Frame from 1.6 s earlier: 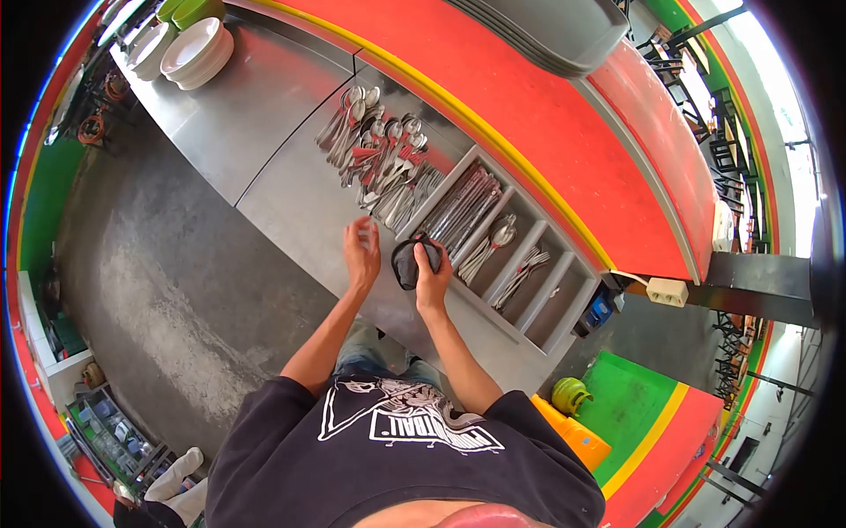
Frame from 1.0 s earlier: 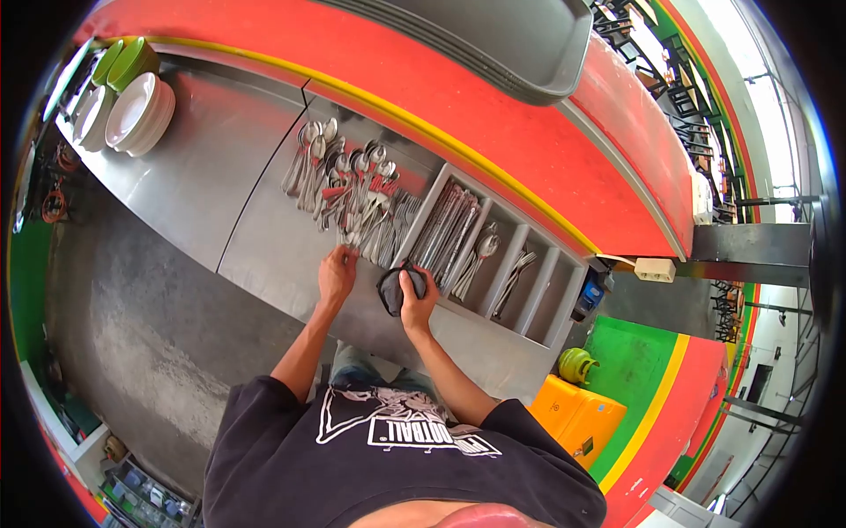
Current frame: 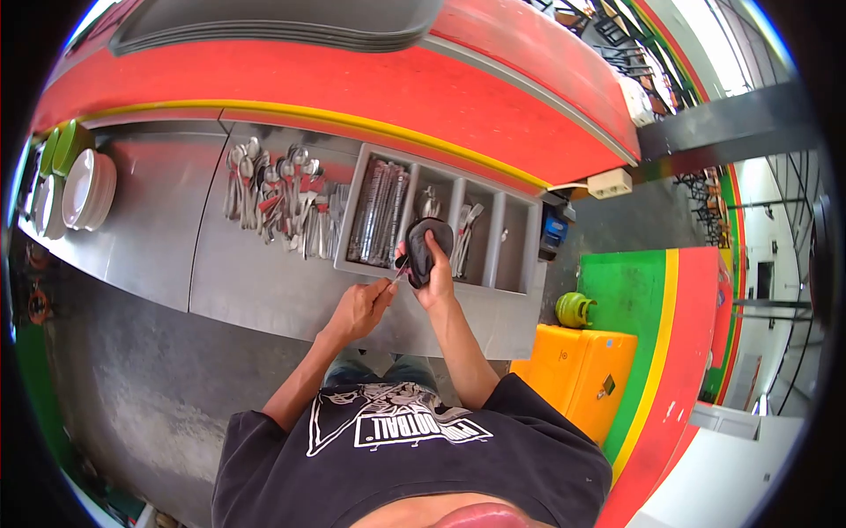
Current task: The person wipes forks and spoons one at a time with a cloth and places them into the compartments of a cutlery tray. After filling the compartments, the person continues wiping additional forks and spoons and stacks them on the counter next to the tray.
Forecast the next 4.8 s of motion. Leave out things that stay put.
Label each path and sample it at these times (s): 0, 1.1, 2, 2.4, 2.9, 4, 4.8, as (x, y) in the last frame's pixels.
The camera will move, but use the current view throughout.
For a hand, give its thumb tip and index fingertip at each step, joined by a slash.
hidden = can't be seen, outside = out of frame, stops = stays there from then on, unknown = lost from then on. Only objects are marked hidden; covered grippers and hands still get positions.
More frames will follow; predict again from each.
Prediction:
dark grey and pink cloth: (426, 247) (409, 306) (520, 367) (538, 395) (492, 429) (476, 336) (510, 287)
metal fork: (410, 259) (421, 276) (486, 390) (473, 421) (490, 429) (468, 323) (491, 289)
left hand: (393, 290)/(383, 297) (380, 309)/(385, 335) (463, 413)/(447, 426) (454, 449)/(446, 458) (475, 456)/(463, 468) (444, 352)/(436, 380) (491, 317)/(481, 314)
right hand: (430, 233)/(414, 236) (392, 308)/(391, 298) (521, 359)/(519, 356) (553, 392)/(543, 381) (488, 425)/(483, 419) (486, 323)/(471, 310) (504, 279)/(501, 279)

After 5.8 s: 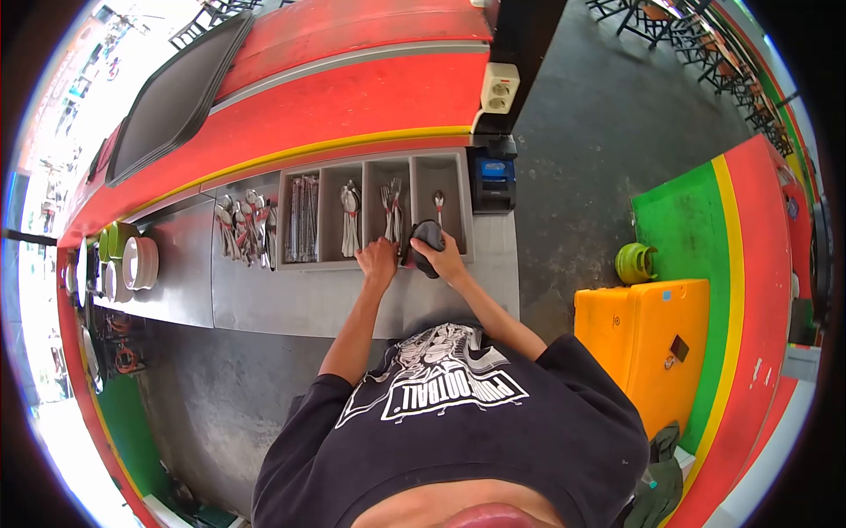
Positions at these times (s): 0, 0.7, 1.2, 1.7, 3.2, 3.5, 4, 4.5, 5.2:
dark grey and pink cloth: (426, 243) (368, 259) (282, 258) (299, 249) (347, 254) (384, 249) (418, 233) (375, 299) (408, 281)
metal fork: hidden hidden hidden hidden (328, 268) (366, 267) (388, 276) (369, 295) (392, 299)
left hand: (396, 243)/(385, 249) (322, 288)/(330, 287) (283, 279)/(277, 274) (286, 272)/(289, 273) (324, 289)/(324, 290) (358, 291)/(357, 296) (379, 304)/(379, 312) (362, 299)/(371, 319) (380, 321)/(379, 327)
right hand: (414, 241)/(419, 239) (355, 255)/(367, 249) (259, 258)/(271, 253) (276, 248)/(299, 244) (341, 240)/(343, 242) (379, 233)/(380, 234) (416, 218)/(423, 219) (367, 288)/(358, 290) (418, 253)/(407, 261)

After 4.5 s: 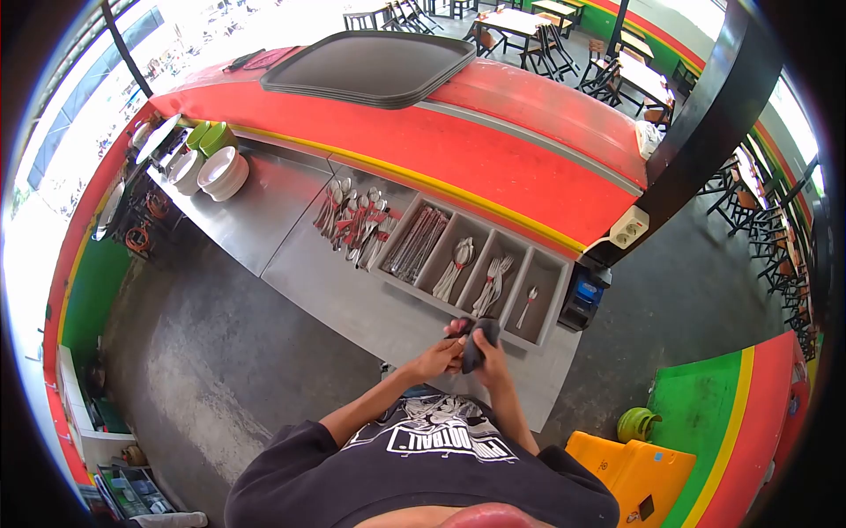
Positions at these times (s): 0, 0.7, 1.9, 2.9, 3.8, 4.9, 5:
dark grey and pink cloth: (478, 341) (503, 341) (476, 346) (465, 322) (442, 326) (475, 307) (449, 319)
metal fork: (469, 335) (489, 348) (493, 321) (462, 307) (423, 333) (455, 285) (466, 288)
left hand: (461, 335)/(458, 356) (469, 361)/(462, 366) (457, 345)/(452, 366) (437, 339)/(431, 351) (415, 344)/(412, 357) (431, 311)/(427, 334) (435, 312)/(431, 337)
right hand: (480, 328)/(465, 326) (524, 323)/(510, 325) (487, 332)/(471, 330) (475, 301)/(471, 305) (454, 303)/(450, 308) (478, 290)/(472, 290) (449, 302)/(442, 301)

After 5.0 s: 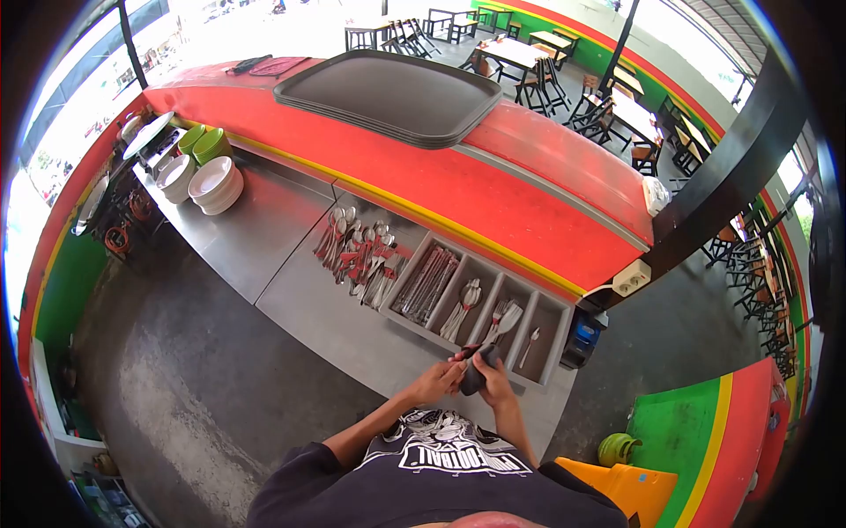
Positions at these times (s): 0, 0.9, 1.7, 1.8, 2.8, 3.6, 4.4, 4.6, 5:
dark grey and pink cloth: (476, 368) (479, 376) (481, 370) (481, 370) (520, 365) (496, 388) (474, 375) (455, 367) (417, 337)
metal fork: (492, 339) (483, 355) (475, 358) (475, 357) (490, 375) (491, 358) hidden hidden hidden
left hand: (463, 361)/(456, 385) (462, 384)/(461, 378) (465, 370)/(461, 384) (465, 367)/(462, 384) (471, 390)/(458, 408) (487, 367)/(486, 387) (447, 341)/(449, 359) (417, 330)/(423, 345) (376, 298)/(376, 305)
right hand: (477, 353)/(468, 351) (474, 363)/(472, 364) (479, 355)/(473, 358) (480, 354)/(473, 358) (522, 348)/(523, 350) (494, 372)/(494, 373) (473, 360)/(473, 360) (452, 353)/(452, 352) (409, 326)/(411, 326)

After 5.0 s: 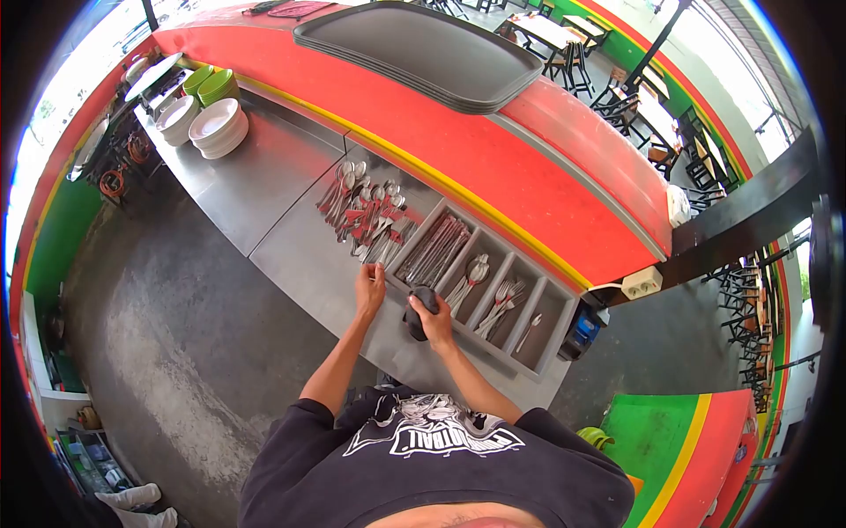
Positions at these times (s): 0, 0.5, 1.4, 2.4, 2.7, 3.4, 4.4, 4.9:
dark grey and pink cloth: (420, 310) (410, 287) (456, 311) (541, 324) (493, 332) (532, 339) (544, 356) (540, 378)
metal fork: hidden (380, 225) (466, 286) (498, 309) (501, 297) (512, 345) (514, 334) (538, 367)
left hand: (381, 264)/(379, 271) (386, 239)/(382, 225) (442, 304)/(442, 300) (481, 321)/(479, 327) (486, 311)/(481, 313) (498, 355)/(497, 356) (503, 350)/(489, 374) (516, 385)/(500, 400)
right hand: (413, 298)/(415, 297) (406, 277)/(409, 275) (463, 304)/(453, 300) (542, 315)/(549, 313) (491, 328)/(489, 325) (534, 325)/(539, 323) (554, 346)/(550, 340) (543, 365)/(542, 362)

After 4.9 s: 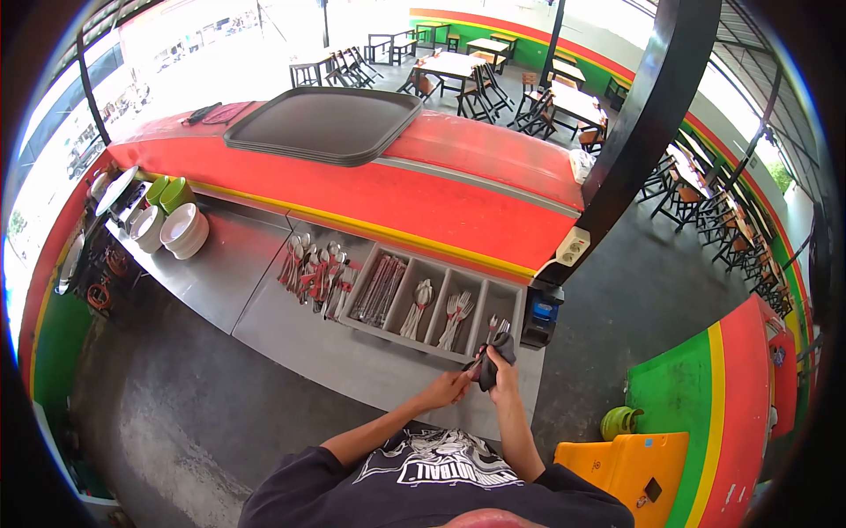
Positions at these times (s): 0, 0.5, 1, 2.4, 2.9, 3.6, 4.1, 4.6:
dark grey and pink cloth: (493, 360) (476, 353) (470, 357) (453, 381) (430, 399) (334, 290) stops
metal fork: (486, 351) (464, 350) (442, 360) (456, 319) hidden hidden hidden hidden
left hand: (471, 373)/(463, 392) (444, 371)/(447, 366) (421, 370)/(425, 371) (459, 339)/(451, 327) (401, 373)/(404, 364) (325, 308)/(318, 303) stops
right hand: (490, 347)/(490, 346) (473, 341)/(474, 340) (473, 339)/(474, 339) (452, 371)/(454, 371) (434, 387)/(433, 387) (325, 289)/(341, 284) (330, 291)/(344, 288) (332, 290)/(345, 287)

